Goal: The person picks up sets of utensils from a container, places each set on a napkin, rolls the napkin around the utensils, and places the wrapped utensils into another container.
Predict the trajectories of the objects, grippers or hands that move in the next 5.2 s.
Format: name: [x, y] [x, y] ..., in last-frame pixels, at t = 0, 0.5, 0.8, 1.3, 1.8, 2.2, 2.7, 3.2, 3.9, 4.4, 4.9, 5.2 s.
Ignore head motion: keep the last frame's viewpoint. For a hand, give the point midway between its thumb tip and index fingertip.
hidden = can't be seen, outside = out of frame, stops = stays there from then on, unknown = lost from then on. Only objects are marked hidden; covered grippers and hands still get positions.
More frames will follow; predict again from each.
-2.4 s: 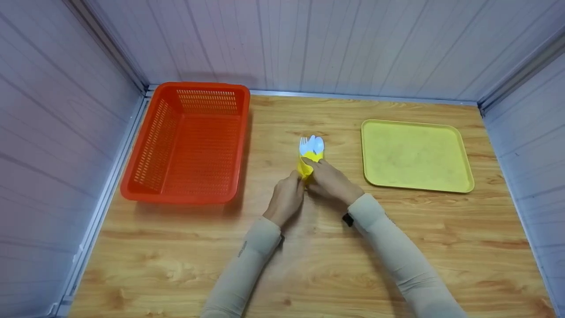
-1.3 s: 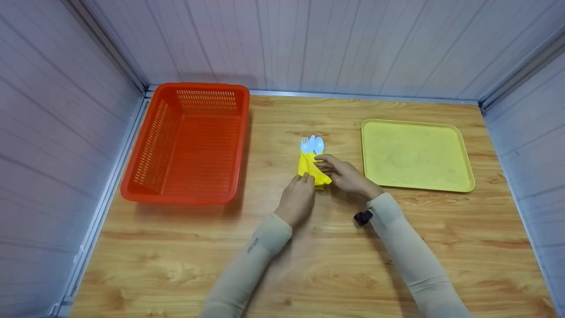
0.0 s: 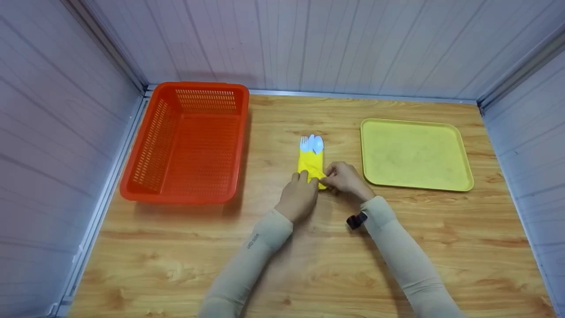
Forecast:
yellow napkin bundle with light blue utensils: [311, 163] [311, 162] [312, 162] [313, 162] [314, 162] [314, 160] [316, 166] [315, 176] [310, 179] [302, 175] [298, 174] [297, 172]
left hand: [312, 184] [306, 177] [302, 170] [306, 175] [309, 174] [309, 172] [311, 180] [310, 189] [311, 191] [306, 187] [303, 184] [301, 180]
right hand: [320, 179] [320, 179] [320, 179] [321, 179] [322, 178] [320, 177] [326, 189] [324, 203] [322, 203] [319, 202] [321, 195] [314, 189]

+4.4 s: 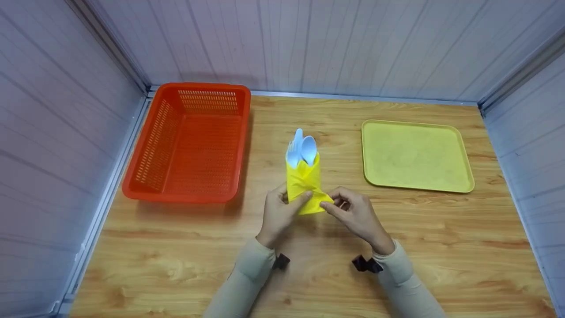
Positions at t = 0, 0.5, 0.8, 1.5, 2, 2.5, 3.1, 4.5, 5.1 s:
yellow napkin bundle with light blue utensils: [304, 175] [299, 174] [298, 172] [303, 170] [310, 175] [311, 176] [312, 179] [313, 175] [296, 163]
right hand: [321, 202] [323, 195] [315, 189] [316, 187] [317, 198] [320, 199] [321, 205] [324, 201] [326, 203]

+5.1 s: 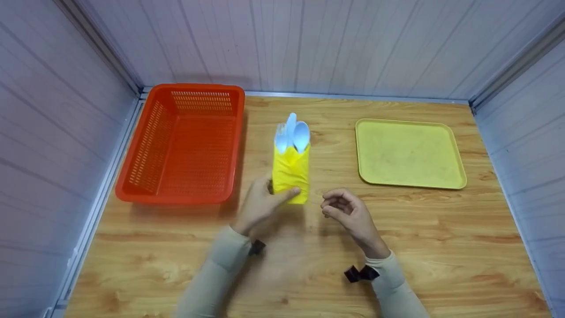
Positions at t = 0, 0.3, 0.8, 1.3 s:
yellow napkin bundle with light blue utensils: [291, 163] [254, 135] [212, 120] [211, 128]
left hand: [295, 181] [258, 153] [216, 134] [209, 139]

